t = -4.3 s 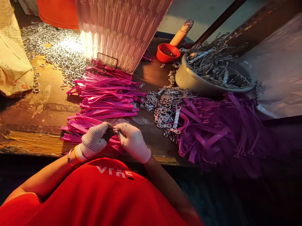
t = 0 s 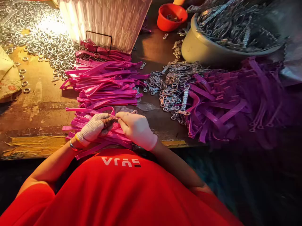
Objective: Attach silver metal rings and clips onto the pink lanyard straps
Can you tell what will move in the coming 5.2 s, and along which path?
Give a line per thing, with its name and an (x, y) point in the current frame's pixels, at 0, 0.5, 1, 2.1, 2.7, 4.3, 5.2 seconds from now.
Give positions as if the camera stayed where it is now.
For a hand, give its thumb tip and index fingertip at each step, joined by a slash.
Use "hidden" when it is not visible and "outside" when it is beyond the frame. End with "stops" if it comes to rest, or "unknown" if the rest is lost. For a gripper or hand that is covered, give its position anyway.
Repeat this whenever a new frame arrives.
pink lanyard strap: hidden hidden hidden hidden hidden (97, 83) (98, 99)
silver metal clip: (116, 113) (116, 115) hidden (132, 112) hidden hidden hidden
silver metal clip: hidden hidden hidden hidden (131, 111) (133, 105) hidden
left hand: (117, 117)/(110, 127) (117, 117)/(115, 123) (117, 125)/(115, 130) (120, 116)/(119, 104) (112, 118)/(108, 107) (117, 93)/(119, 91) (118, 122)/(118, 123)
right hand: (119, 120)/(116, 119) (119, 118)/(115, 111) (117, 128)/(124, 125) (152, 90)/(150, 87) (133, 110)/(131, 107) (132, 105)/(126, 106) (125, 118)/(123, 119)

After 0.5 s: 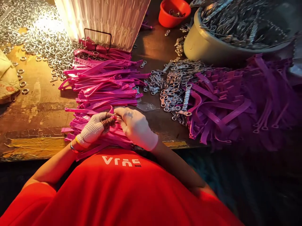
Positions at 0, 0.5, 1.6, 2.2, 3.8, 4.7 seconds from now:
pink lanyard strap: (92, 110) (90, 111) (87, 115) (87, 115) hidden hidden
pink lanyard strap: hidden hidden hidden hidden (94, 84) (96, 100)
silver metal clip: (115, 117) hidden (131, 113) hidden hidden hidden
silver metal clip: hidden hidden hidden (130, 113) (131, 106) hidden
left hand: (116, 119)/(114, 125) (115, 127)/(114, 131) (119, 118)/(118, 106) (111, 120)/(107, 108) (115, 94)/(117, 92) (116, 123)/(117, 125)
right hand: (118, 119)/(113, 112) (116, 129)/(123, 126) (152, 90)/(150, 86) (132, 112)/(130, 108) (130, 106)/(125, 107) (124, 120)/(122, 120)

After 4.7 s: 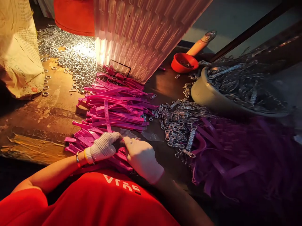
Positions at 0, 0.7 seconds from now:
right hand: (129, 143)/(127, 143) (122, 141)/(121, 132)

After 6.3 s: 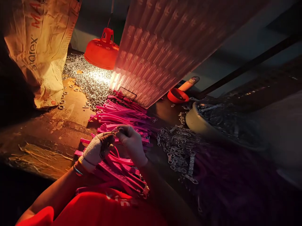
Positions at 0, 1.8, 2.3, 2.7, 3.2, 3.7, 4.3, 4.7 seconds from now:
pink lanyard strap: (116, 151) (108, 153) (115, 146) (115, 146) hidden hidden hidden hidden
pink lanyard strap: hidden hidden hidden hidden (114, 120) (122, 134) (125, 134) (125, 135)
silver metal clip: hidden hidden hidden hidden (138, 145) (135, 149) (131, 153) (126, 160)
left hand: (112, 134)/(112, 133) (129, 137)/(124, 142) (128, 120)/(129, 123) (127, 122)/(127, 122) (131, 133)/(128, 137) (130, 149)/(123, 158) (133, 157)/(130, 159) (129, 161)/(127, 167)
right hand: (116, 132)/(117, 130) (127, 143)/(126, 144) (132, 141)/(130, 148) (130, 144)/(126, 147) (138, 146)/(134, 140) (130, 155)/(127, 153) (133, 157)/(131, 149) (127, 165)/(130, 162)

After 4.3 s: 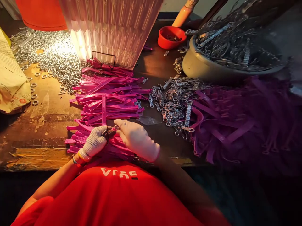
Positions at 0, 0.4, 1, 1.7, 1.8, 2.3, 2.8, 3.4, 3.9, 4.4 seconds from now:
silver metal clip: (116, 127) (114, 135) hidden hidden hidden hidden hidden hidden hidden hidden
silver metal clip: hidden hidden hidden hidden (125, 130) (124, 143) hidden hidden (122, 121) (122, 124)
left hand: (116, 131)/(116, 134) (115, 137)/(115, 142) (118, 133)/(119, 134) (127, 138)/(126, 139) (125, 134)/(125, 135) (126, 144)/(121, 151) (125, 135)/(117, 143) (121, 119)/(117, 128) (115, 74)/(112, 76) (115, 76)/(113, 75)
right hand: (118, 131)/(115, 124) (116, 140)/(119, 136) (146, 109)/(148, 110) (122, 131)/(115, 127) (124, 130)/(120, 126) (129, 143)/(123, 140) (123, 139)/(120, 140) (119, 126)/(119, 128) (124, 122)/(122, 126) (123, 125)/(121, 129)

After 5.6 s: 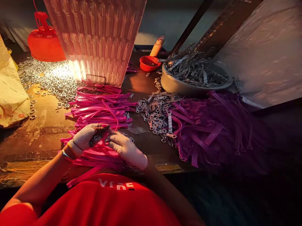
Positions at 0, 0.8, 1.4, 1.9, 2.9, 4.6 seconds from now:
left hand: (109, 130)/(109, 131) (114, 148)/(107, 152) (111, 145)/(108, 150) (90, 139)/(92, 136) (115, 141)/(117, 139) (111, 133)/(114, 129)
right hand: (109, 143)/(106, 144) (114, 142)/(112, 142) (113, 148)/(114, 146) (114, 160)/(122, 156) (116, 144)/(107, 141) (133, 130)/(129, 135)

